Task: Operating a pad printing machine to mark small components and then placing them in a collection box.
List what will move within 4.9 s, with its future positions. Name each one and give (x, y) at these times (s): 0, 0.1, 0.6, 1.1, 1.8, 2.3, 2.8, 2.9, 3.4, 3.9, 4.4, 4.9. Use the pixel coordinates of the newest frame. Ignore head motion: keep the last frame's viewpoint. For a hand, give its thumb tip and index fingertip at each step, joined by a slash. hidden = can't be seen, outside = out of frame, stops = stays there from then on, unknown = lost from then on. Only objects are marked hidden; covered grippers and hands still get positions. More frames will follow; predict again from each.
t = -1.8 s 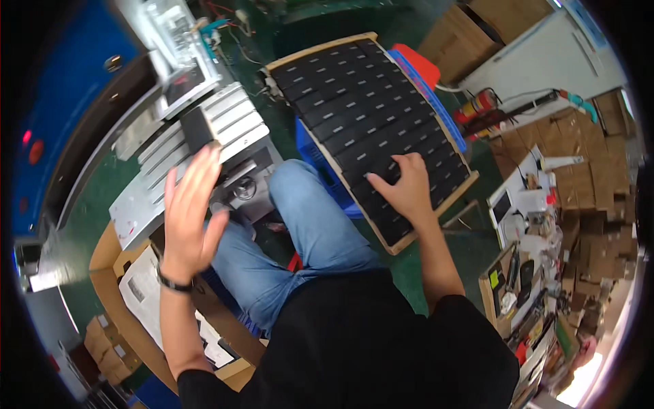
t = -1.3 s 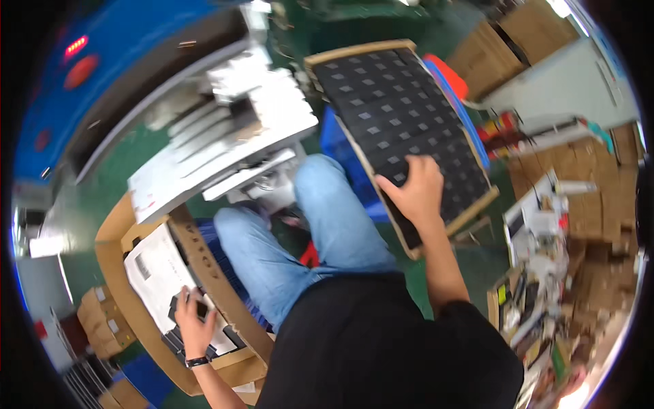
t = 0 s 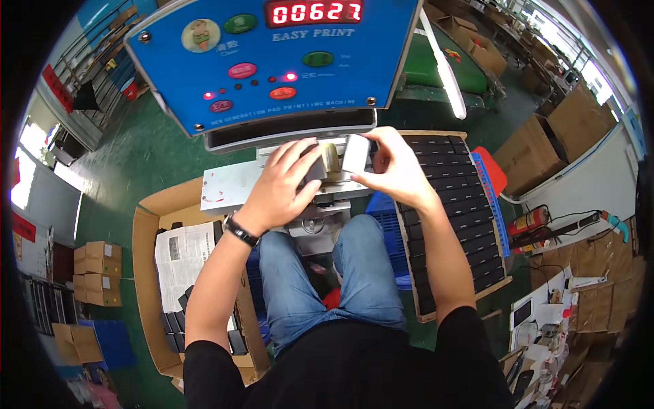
black plastic case: (356, 154) (398, 173) (466, 262) (471, 244) hidden hidden hidden hidden hidden hidden hidden hidden
black plastic case: (315, 167) (331, 163) (329, 157) (329, 157) (329, 157) (358, 158) (490, 255) (487, 253) (467, 247) hidden hidden hidden
black plastic case: hidden hidden hidden (203, 302) (184, 270) (308, 169) (329, 163) (329, 163) (329, 163) (329, 163) (329, 163) (433, 191)
black plastic case: hidden hidden hidden hidden hidden hidden hidden hidden hidden (203, 312) (214, 221) (333, 166)
left hand: (309, 183)/(313, 149) (329, 183)/(335, 149) (254, 252)/(251, 223) (211, 315)/(200, 288) (195, 273)/(186, 258) (313, 183)/(313, 146) (331, 179)/(334, 147) (328, 191)/(334, 157) (204, 307)/(196, 280) (205, 322)/(201, 301) (216, 238)/(212, 210) (331, 180)/(336, 147)
right hand: (349, 186)/(353, 148) (394, 196)/(404, 161) (452, 257)/(472, 252) (459, 240)/(471, 236) (388, 188)/(388, 165) (357, 184)/(364, 146) (476, 251)/(490, 246) (473, 249)/(490, 244) (454, 244)/(472, 240) (470, 236)/(478, 232) (348, 178)/(352, 147) (422, 213)/(437, 186)

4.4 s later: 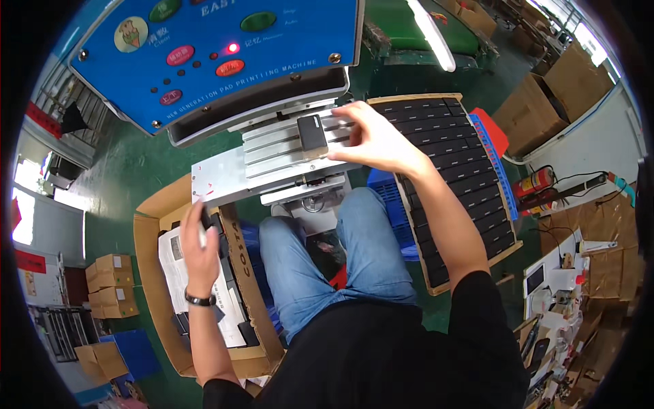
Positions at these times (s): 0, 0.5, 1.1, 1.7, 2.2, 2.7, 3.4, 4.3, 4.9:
black plastic case: (312, 133) (428, 155) (486, 203) (476, 180) hidden hidden hidden hidden hidden
black plastic case: (206, 218) (317, 141) (311, 134) (311, 134) (311, 134) (322, 128) (503, 198) hidden hidden
black plastic case: hidden hidden hidden (214, 313) (214, 298) (243, 179) hidden (313, 132) (313, 132)
black plastic case: hidden hidden hidden hidden hidden hidden hidden (205, 290) (193, 265)
left hand: (211, 235)/(202, 206) (317, 157)/(319, 122) (220, 270)/(207, 244) (220, 325)/(212, 302) (223, 306)/(210, 288) (252, 200)/(240, 164) (315, 190)/(314, 143) (211, 299)/(202, 283) (202, 276)/(186, 262)
right hand: (335, 152)/(335, 119) (419, 179)/(431, 149) (476, 201)/(495, 199) (463, 179)/(472, 170) (343, 152)/(340, 125) (326, 155)/(328, 111) (495, 201)/(509, 197) (488, 177)/(500, 166) (354, 149)/(359, 127)

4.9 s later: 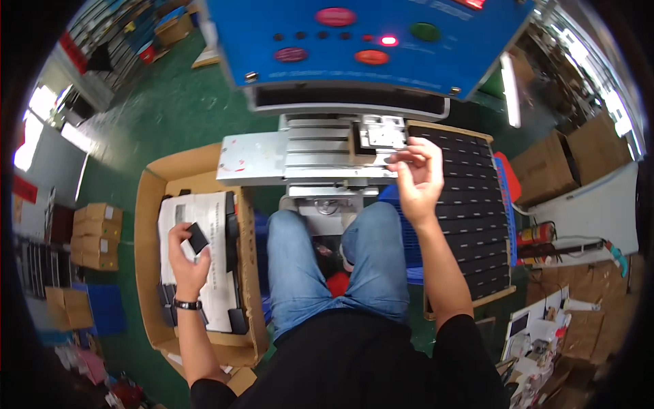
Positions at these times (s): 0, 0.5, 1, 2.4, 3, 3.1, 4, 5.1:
black plastic case: (361, 138) (361, 138) (438, 183) hidden hidden hidden hidden hidden
black plastic case: (196, 238) (232, 191) (355, 146) (375, 132) (375, 132) (375, 132) (369, 136) (457, 263)
black plastic case: hidden hidden hidden hidden hidden hidden (260, 172) (365, 143)
left hand: (203, 252)/(191, 234) (247, 212)/(228, 171) (358, 161)/(363, 125) (202, 301)/(171, 283) (213, 247)/(191, 240) (214, 241)/(191, 233) (268, 192)/(260, 152) (203, 227)/(197, 204)
right hand: (395, 165)/(407, 146) (377, 160)/(383, 132) (426, 204)/(445, 177) (432, 237)/(447, 220) (434, 233)/(444, 216) (434, 232)/(443, 215) (375, 168)/(378, 125) (446, 258)/(468, 254)

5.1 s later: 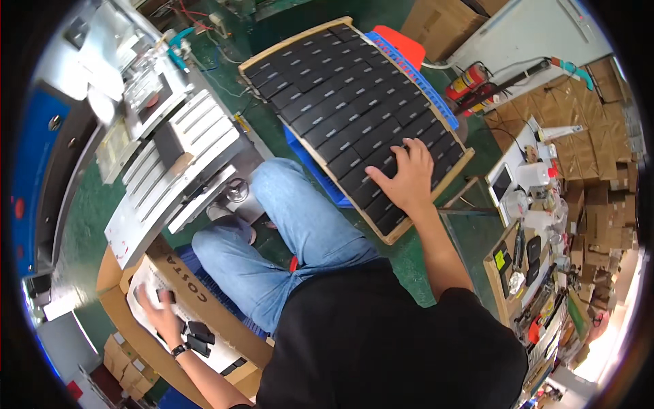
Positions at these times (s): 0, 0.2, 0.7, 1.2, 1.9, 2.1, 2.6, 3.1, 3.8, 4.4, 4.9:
black plastic case: (168, 144) (168, 144) (168, 144) (168, 144) (242, 121) (403, 125) (426, 158) hidden hidden hidden hidden
black plastic case: (166, 297) (173, 292) (168, 297) (137, 302) (173, 151) (183, 145) (179, 145) (179, 145) (179, 145) (247, 104) (441, 141)
black plastic case: hidden hidden hidden hidden hidden hidden hidden hidden (171, 324) (183, 148) (173, 145)
left hand: (161, 297)/(144, 284) (187, 301)/(169, 283) (176, 300)/(163, 289) (151, 311)/(140, 308) (179, 174)/(167, 135) (189, 163)/(182, 128) (195, 172)/(177, 133) (148, 293)/(127, 285) (181, 325)/(159, 311) (185, 169)/(166, 133) (196, 224)/(176, 183)
right hand: (372, 169)/(395, 150) (382, 167)/(401, 152) (308, 144)/(308, 120) (227, 150)/(215, 130) (264, 151)/(254, 97) (381, 147)/(391, 116) (410, 157)/(432, 142) (418, 141)/(431, 124) (277, 124)/(265, 96) (258, 140)/(251, 89) (425, 142)/(446, 131)

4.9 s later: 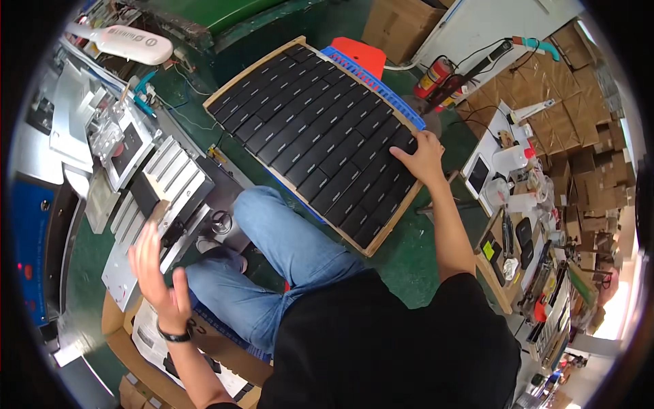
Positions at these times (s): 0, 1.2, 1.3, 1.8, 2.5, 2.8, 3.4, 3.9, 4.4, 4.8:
black plastic case: (144, 193) (144, 193) (144, 193) (170, 162) (402, 125) (401, 122) hidden hidden hidden hidden
black plastic case: hidden (181, 364) (177, 363) (145, 212) (146, 199) (146, 199) (146, 199) (144, 194) (375, 163) (369, 211)
black plastic case: hidden hidden hidden hidden hidden hidden (183, 356) (125, 304) (158, 200) (144, 199)
left hand: (180, 267)/(155, 232) (195, 361)/(171, 353) (190, 360)/(165, 352) (160, 225)/(133, 192) (175, 306)/(143, 288) (185, 357)/(165, 343) (193, 358)/(177, 346) (144, 310)/(118, 293) (165, 211)/(154, 178) (187, 266)/(162, 224)
right hand: (392, 148)/(412, 132) (233, 157)/(218, 137) (215, 165)/(197, 145) (187, 185)/(171, 139) (396, 130)/(411, 121) (391, 125)/(401, 120) (324, 115)/(319, 92) (165, 206)/(148, 165) (364, 182)/(369, 150) (356, 217)/(374, 187)

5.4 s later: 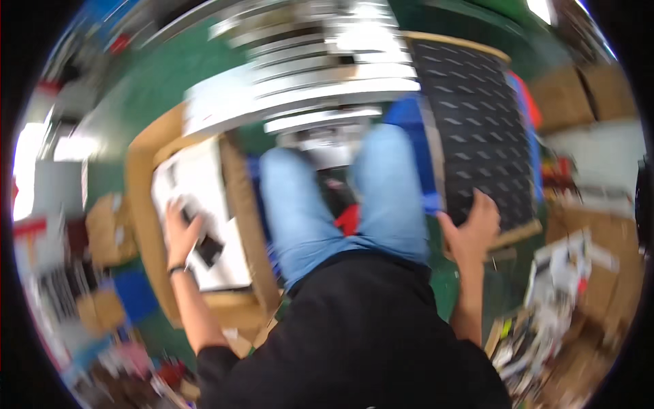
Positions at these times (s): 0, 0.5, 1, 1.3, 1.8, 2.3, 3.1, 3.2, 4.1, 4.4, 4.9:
black plastic case: (340, 56) (340, 56) (340, 56) (402, 53) (506, 210) (484, 214) hidden hidden hidden hidden hidden
black plastic case: hidden (188, 212) (180, 164) (327, 57) (346, 51) (346, 51) (346, 51) (346, 51) (518, 201) (510, 211) (506, 209)
black plastic case: hidden hidden hidden hidden hidden (191, 206) (198, 212) (195, 210) (355, 69) (347, 44) (347, 44)
left hand: (197, 220)/(184, 201) (195, 225)/(185, 202) (198, 176)/(179, 150) (330, 77)/(332, 33) (332, 149)/(344, 103) (192, 212)/(182, 194) (202, 221)/(191, 200) (201, 218)/(190, 200) (348, 94)/(358, 50) (278, 146)/(275, 106) (186, 220)/(175, 209)
right hand: (441, 214)/(476, 191) (458, 179)/(483, 152) (366, 71)/(369, 29) (393, 91)/(402, 40) (486, 205)/(508, 196) (470, 209)/(494, 207) (428, 116)/(438, 87) (392, 92)/(397, 55) (500, 199)/(516, 188) (496, 208)/(516, 209) (493, 204)/(510, 201)

